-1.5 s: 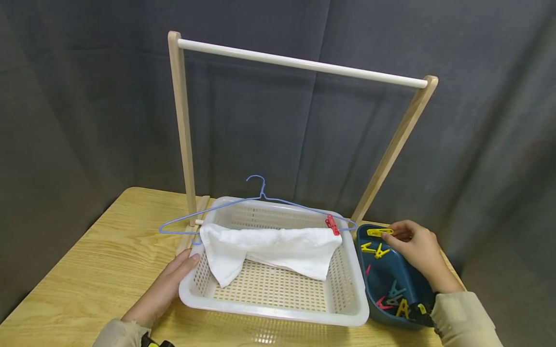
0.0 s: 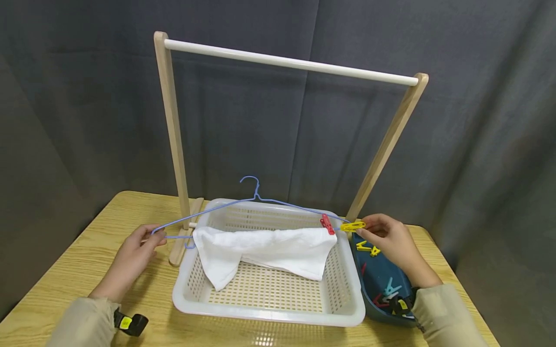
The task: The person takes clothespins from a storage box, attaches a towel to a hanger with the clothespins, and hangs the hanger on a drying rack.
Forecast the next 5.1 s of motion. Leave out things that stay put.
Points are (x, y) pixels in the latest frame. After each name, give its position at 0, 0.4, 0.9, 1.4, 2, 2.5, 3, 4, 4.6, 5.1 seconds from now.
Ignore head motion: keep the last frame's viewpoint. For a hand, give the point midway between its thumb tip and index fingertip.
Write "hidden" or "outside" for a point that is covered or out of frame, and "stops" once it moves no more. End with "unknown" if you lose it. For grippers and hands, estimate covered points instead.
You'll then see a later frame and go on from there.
blue wire hanger: (256, 200) (256, 200) (256, 199) (256, 196) (260, 184) (264, 180) (269, 178) (276, 168) stops
yellow clothespin: (353, 226) (351, 227) (348, 228) (342, 228) (337, 222) (330, 222) (325, 219) (307, 208) (288, 205) (271, 208)
red clothespin: (328, 225) (328, 225) (328, 225) (326, 224) (329, 225) (332, 229) (334, 232) hidden hidden (339, 209)
left hand: (172, 224) (183, 216) (192, 218) (194, 218) (192, 215) (190, 216) (191, 215) (192, 208) stops
right hand: (357, 224) (355, 225) (354, 226) (348, 225) (343, 220) (337, 219) (330, 218) (314, 208) (296, 206) (280, 208)

